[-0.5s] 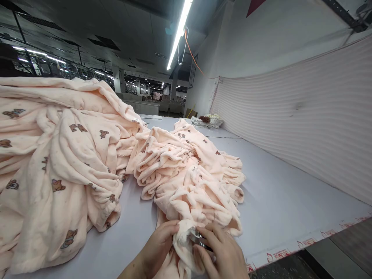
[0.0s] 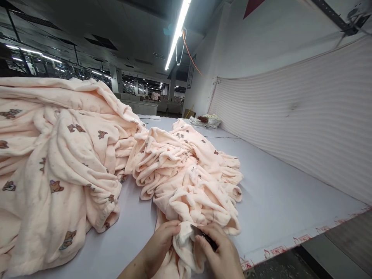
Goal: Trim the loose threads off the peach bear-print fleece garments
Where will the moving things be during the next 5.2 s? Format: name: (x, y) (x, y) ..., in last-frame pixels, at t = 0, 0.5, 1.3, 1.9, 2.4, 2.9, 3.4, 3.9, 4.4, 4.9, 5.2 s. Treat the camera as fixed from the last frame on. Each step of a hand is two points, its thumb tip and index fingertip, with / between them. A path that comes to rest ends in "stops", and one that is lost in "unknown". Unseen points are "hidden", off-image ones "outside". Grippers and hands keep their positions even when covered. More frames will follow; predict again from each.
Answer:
black thread snips: (204, 236) (203, 231) (205, 245) (188, 240) (191, 248) (181, 253) (181, 258) (188, 238) (182, 235) (182, 237) (188, 232)
peach bear-print fleece garment: (186, 226) (185, 229) (180, 237) (179, 241) (176, 236) (174, 237) (173, 236) (175, 236) (176, 228) stops
left hand: (185, 228)/(187, 235) (188, 244)/(191, 239) (186, 223)/(178, 225) outside/(164, 265) (150, 257)/(157, 262) (151, 260)/(156, 266) (153, 259)/(154, 266) (163, 245)/(166, 254) (164, 225)/(168, 231) (167, 221)/(169, 229) (167, 220)/(170, 227)
right hand: (201, 234)/(196, 230) (198, 236)/(197, 225) (196, 247)/(194, 235) (189, 242)/(187, 245) (193, 257)/(187, 251) (179, 252)/(174, 250) (176, 255)/(172, 256) (191, 244)/(183, 237) (180, 234)/(177, 231) (180, 237)/(177, 232) (182, 240)/(181, 229)

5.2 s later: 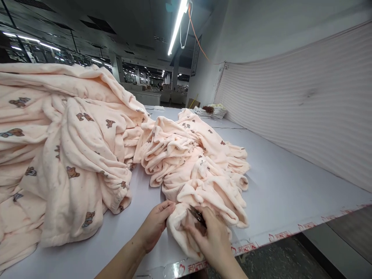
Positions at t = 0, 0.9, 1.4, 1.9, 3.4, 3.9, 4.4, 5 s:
black thread snips: (198, 215) (196, 200) (207, 207) (200, 212) (230, 223) (229, 222) (223, 199) (225, 196)
peach bear-print fleece garment: (188, 212) (193, 212) (201, 197) (194, 201) (190, 211) (204, 214) (200, 207) (206, 192)
left hand: (177, 204)/(181, 211) (182, 226)/(187, 214) (193, 218)/(195, 201) (191, 210)/(196, 209) (177, 222)/(175, 227) (194, 223)/(193, 213) (181, 203)/(179, 202) (197, 168)/(195, 169)
right hand: (192, 222)/(191, 213) (199, 202)/(195, 200) (202, 211)/(200, 203) (192, 211)/(196, 218) (219, 217)/(219, 212) (227, 217)/(221, 209) (218, 194)/(211, 192) unknown

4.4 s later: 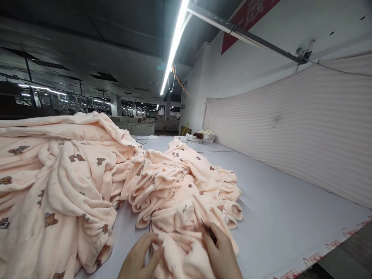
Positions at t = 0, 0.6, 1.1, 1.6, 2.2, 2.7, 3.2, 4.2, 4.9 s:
black thread snips: (210, 232) (214, 228) (217, 226) outside outside outside outside outside outside
peach bear-print fleece garment: (181, 244) (189, 226) (169, 218) (132, 242) stops
peach bear-print fleece garment: (194, 164) (194, 164) (194, 164) (192, 206) (191, 203) (192, 203) (192, 204) (189, 199) (183, 201)
left hand: (165, 242)/(164, 242) (182, 199)/(181, 200) (183, 251)/(181, 255) outside/(189, 276) (205, 268)/(206, 252) (196, 277)/(204, 258) (212, 278)/outside (208, 270)/outside outside

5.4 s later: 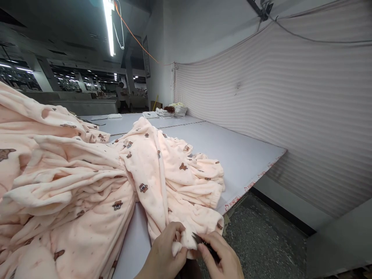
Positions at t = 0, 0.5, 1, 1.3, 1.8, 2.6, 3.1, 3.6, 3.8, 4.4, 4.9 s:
black thread snips: (205, 245) (202, 240) (208, 237) (222, 223) (211, 235) (203, 233) (196, 227) (219, 195) (222, 196) (214, 205) (209, 210)
peach bear-print fleece garment: (151, 177) (152, 177) (151, 176) (152, 177) (159, 183) (159, 185) (159, 184) (156, 182) (160, 180) stops
left hand: (178, 248)/(184, 233) (181, 234)/(183, 238) (183, 232)/(176, 239) (178, 242)/(178, 240) (182, 230)/(186, 225) (183, 220)/(188, 222) (183, 218)/(189, 219) unknown
right hand: (198, 246)/(196, 237) (192, 240)/(191, 232) (202, 235)/(199, 229) (217, 222)/(214, 224) (203, 236)/(203, 229) (196, 231)/(193, 222) (193, 228)/(188, 223) (220, 198)/(215, 192) (216, 195)/(210, 193) (211, 205)/(209, 204) (206, 210)/(201, 202)

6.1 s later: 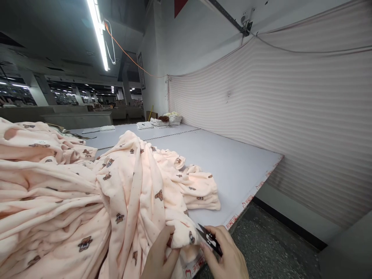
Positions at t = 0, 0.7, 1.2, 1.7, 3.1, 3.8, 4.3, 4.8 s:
black thread snips: (210, 239) (198, 235) (195, 243) (217, 189) (205, 242) (208, 242) (202, 237) (219, 201)
peach bear-print fleece garment: (141, 203) (139, 204) (138, 203) (135, 201) (137, 204) (138, 204) (138, 203) (136, 194)
left hand: (177, 244)/(180, 235) (176, 234)/(185, 241) unknown
right hand: (205, 240)/(204, 228) (196, 234)/(196, 235) (189, 242)/(186, 235) (214, 189)/(215, 186) (202, 243)/(199, 234) (199, 245)/(195, 230) (198, 241)/(192, 229) (213, 199)/(214, 199)

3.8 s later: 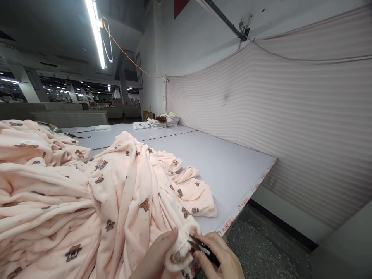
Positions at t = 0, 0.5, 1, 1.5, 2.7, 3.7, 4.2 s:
black thread snips: (203, 249) (197, 244) (215, 205) (208, 220) (192, 238) (199, 247) (219, 214)
peach bear-print fleece garment: (131, 209) (131, 209) (130, 198) (129, 200) (128, 210) (129, 210) (127, 206)
left hand: (181, 227)/(195, 236) (178, 220)/(194, 235) (188, 246)/(189, 238) (186, 225)/(183, 226) (178, 227)/(185, 227) (160, 240)/(166, 245) (188, 248)/(190, 244)
right hand: (195, 251)/(191, 236) (194, 247)/(188, 235) (209, 203)/(210, 202) (199, 218)/(201, 218) (188, 238)/(185, 227) (189, 253)/(186, 240) (215, 214)/(217, 213)

